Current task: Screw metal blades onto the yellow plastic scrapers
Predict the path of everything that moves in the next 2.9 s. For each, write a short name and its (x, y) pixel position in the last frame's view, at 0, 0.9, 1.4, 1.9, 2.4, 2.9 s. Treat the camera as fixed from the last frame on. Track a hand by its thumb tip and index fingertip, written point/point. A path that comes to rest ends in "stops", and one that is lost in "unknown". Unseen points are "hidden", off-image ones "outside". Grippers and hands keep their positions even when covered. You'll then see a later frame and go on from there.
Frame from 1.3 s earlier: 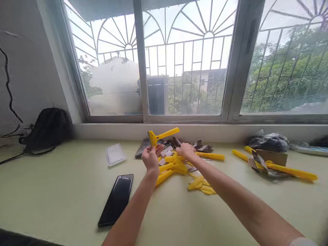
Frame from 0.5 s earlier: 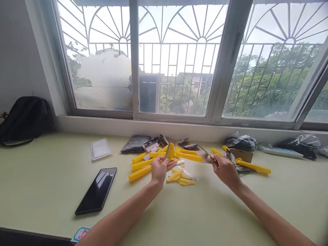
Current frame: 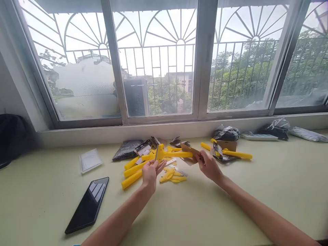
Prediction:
yellow scraper with fitted blade: (160, 153) (182, 163) (185, 165) (188, 168) (191, 171) (194, 166)
black and white packaging card: (190, 154) (174, 159) (182, 167) (189, 163) (180, 171) (181, 169)
left hand: (159, 162)/(156, 160) (181, 171)/(177, 176) (185, 173)/(180, 177) (178, 167)/(179, 172) (184, 172)/(180, 180) (182, 171)/(176, 179)
right hand: (197, 156)/(199, 159) (180, 173)/(180, 175) (186, 167)/(189, 170) (191, 162)/(192, 167) (186, 175)/(188, 166) (191, 171)/(182, 168)

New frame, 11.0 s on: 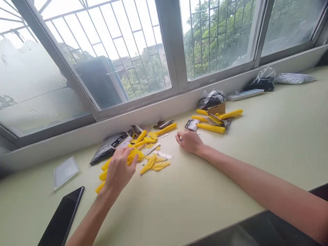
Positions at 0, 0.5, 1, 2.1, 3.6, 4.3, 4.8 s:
yellow plastic scraper body: (105, 174) (123, 160) (158, 163) (195, 153) (193, 148) (192, 150) (191, 150)
left hand: (137, 154)/(136, 150) (127, 162)/(128, 155) (159, 147)/(163, 146) (163, 162)/(167, 161) unknown
right hand: (177, 137)/(180, 140) (162, 158)/(165, 157) (161, 143)/(160, 144) (174, 147)/(177, 149) (177, 141)/(183, 147) stops

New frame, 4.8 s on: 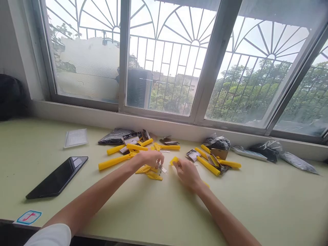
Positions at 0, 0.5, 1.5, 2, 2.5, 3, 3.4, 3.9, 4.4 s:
yellow plastic scraper body: (188, 172) (188, 173) (189, 178) (188, 158) (188, 163) (189, 165) (188, 165) (186, 166) (184, 166)
metal scraper blade: (162, 169) (162, 169) (174, 155) (187, 162) (187, 167) (188, 168) (187, 168) hidden hidden
left hand: (156, 168)/(161, 166) (155, 168)/(160, 167) (176, 154)/(173, 154) (180, 157)/(180, 157) (180, 158)/(181, 160) (181, 158)/(181, 159) (180, 158)/(181, 159) (176, 156)/(180, 161) (175, 157)/(177, 162)
right hand: (176, 162)/(178, 169) (176, 162)/(179, 170) (176, 156)/(177, 165) (183, 159)/(180, 161) (186, 165)/(180, 154) (184, 164)/(180, 154) (184, 164)/(180, 155) (182, 165)/(179, 157) (181, 165)/(178, 158)

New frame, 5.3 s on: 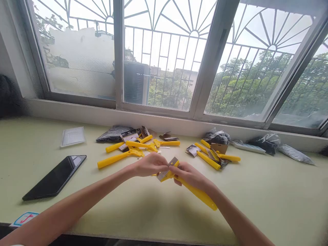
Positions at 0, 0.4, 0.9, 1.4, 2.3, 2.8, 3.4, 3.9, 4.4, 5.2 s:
yellow plastic scraper body: (189, 186) (184, 194) (175, 196) (161, 189) (163, 192) (163, 190) (172, 190) (171, 192) (171, 193) (172, 195)
metal scraper blade: (167, 169) (160, 179) (151, 179) (137, 174) (139, 174) (140, 173) (148, 174) (142, 183) (142, 183) hidden
small yellow clamp plate: hidden hidden hidden hidden (155, 168) (158, 165) (169, 166) (149, 179) stops
small metal screwdriver: hidden hidden hidden (165, 179) (179, 171) (173, 170) (180, 161) hidden hidden hidden
left hand: (172, 169)/(171, 173) (166, 177)/(168, 182) (157, 180)/(156, 181) (144, 174)/(143, 175) (145, 175)/(144, 175) (145, 174)/(145, 175) (153, 176)/(152, 177) (151, 175)/(156, 178) (152, 177)/(156, 179) (152, 179)/(154, 179)
right hand: (170, 166)/(171, 178) (162, 175)/(160, 191) (164, 170)/(172, 179) (156, 178)/(156, 177) (157, 176)/(162, 177) (166, 168)/(165, 170) (166, 161)/(167, 165) (151, 173)/(150, 181) (149, 175)/(147, 177) (152, 180)/(147, 177)

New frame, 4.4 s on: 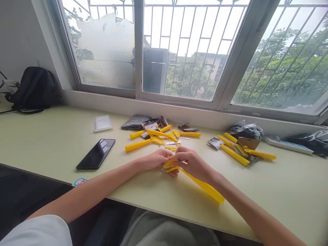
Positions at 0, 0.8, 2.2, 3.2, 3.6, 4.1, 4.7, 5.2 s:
yellow plastic scraper body: (195, 180) (196, 183) (198, 184) (190, 168) (194, 174) (193, 172) stops
metal scraper blade: (166, 168) hidden (172, 161) (188, 172) (189, 184) (193, 183) (192, 183) (190, 181)
small yellow clamp plate: (170, 165) (172, 166) (175, 164) (189, 168) (190, 180) stops
left hand: (175, 163)/(179, 165) (174, 165)/(176, 166) (180, 163)/(180, 166) (173, 168)/(191, 162) (174, 176)/(192, 171) stops
right hand: (173, 161)/(169, 163) (175, 166)/(170, 163) (176, 161)/(190, 172) (188, 168)/(186, 164) (193, 172)/(189, 174) (193, 176)/(187, 171) stops

